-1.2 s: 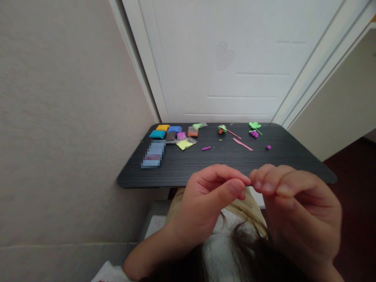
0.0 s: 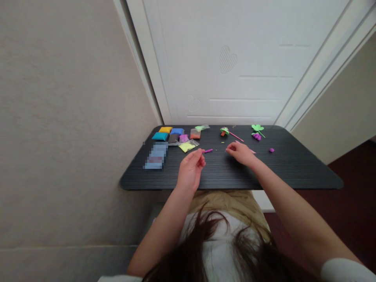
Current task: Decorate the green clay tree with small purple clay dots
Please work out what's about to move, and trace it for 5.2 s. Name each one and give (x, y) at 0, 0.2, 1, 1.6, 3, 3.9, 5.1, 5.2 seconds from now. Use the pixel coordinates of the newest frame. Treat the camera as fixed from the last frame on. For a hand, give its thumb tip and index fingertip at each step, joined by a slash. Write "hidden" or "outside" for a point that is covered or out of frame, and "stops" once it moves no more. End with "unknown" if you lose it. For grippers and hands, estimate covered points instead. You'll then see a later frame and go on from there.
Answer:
small purple clay piece: hidden hidden hidden hidden (230, 181) hidden (220, 172) (220, 172)
tiny yellow clay bit: hidden hidden (225, 152) (226, 152) (230, 179) (231, 182) (221, 170) (221, 170)
left hand: (201, 152)/(203, 152) (202, 156)/(204, 157) (199, 158)/(201, 157) (199, 158)/(201, 157) (224, 178)/(232, 184) (223, 182)/(232, 188) (215, 170)/(224, 173) (215, 170)/(224, 172)
right hand: (226, 150)/(228, 151) (227, 150)/(227, 150) (224, 150)/(225, 149) (225, 151)/(225, 150) (239, 185)/(229, 181) (239, 191)/(230, 184) (246, 138)/(245, 138) (244, 140)/(243, 141)

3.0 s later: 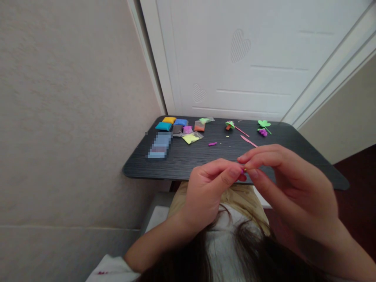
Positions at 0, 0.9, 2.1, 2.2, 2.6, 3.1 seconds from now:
small purple clay piece: (243, 172) hidden (232, 162) (232, 163) (226, 157) (236, 157)
tiny yellow clay bit: (245, 169) (245, 173) (232, 160) (232, 161) (226, 154) (237, 154)
left hand: (238, 168)/(246, 175) (237, 173)/(247, 179) (227, 160)/(236, 164) (227, 159)/(236, 162) (222, 154)/(228, 156) (232, 153)/(239, 158)
right hand: (254, 177)/(246, 171) (253, 182)/(246, 174) (255, 132)/(253, 132) (251, 134)/(250, 135) (241, 133)/(242, 131) (246, 131)/(248, 130)

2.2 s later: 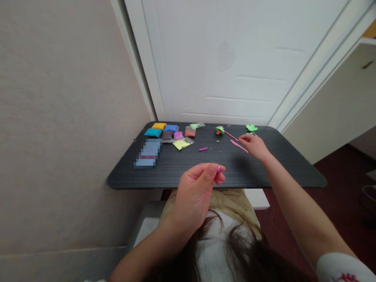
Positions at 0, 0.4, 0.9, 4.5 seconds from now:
small purple clay piece: (219, 171) (213, 165) (223, 164) (236, 196)
tiny yellow clay bit: (219, 168) (214, 161) (223, 161) (237, 191)
left hand: (214, 168)/(223, 170) (209, 163)/(215, 164) (218, 161)/(225, 165) (230, 188)/(249, 199)
right hand: (239, 139)/(239, 140) (230, 139)/(231, 137) (236, 136)/(237, 135) unknown

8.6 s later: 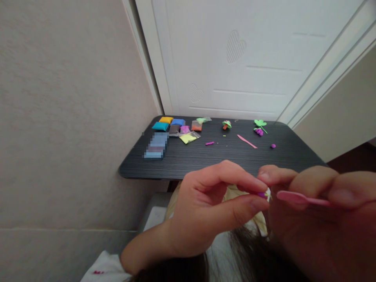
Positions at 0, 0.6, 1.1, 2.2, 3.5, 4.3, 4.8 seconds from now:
small purple clay piece: (262, 195) (262, 195) (262, 195) (262, 193) (257, 190) (255, 188) (253, 187)
tiny yellow clay bit: (268, 194) (267, 196) (266, 194) (266, 194) hidden (258, 188) (258, 188)
pink spoon-tipped sculpting tool: hidden (321, 206) (316, 206) (320, 206) (305, 209) (306, 208) (300, 209)
left hand: (267, 206)/(275, 196) (265, 203)/(271, 194) (261, 205)/(271, 195) (263, 203)/(272, 192) (255, 196)/(268, 188) (253, 197)/(248, 183) (253, 196)/(247, 184)

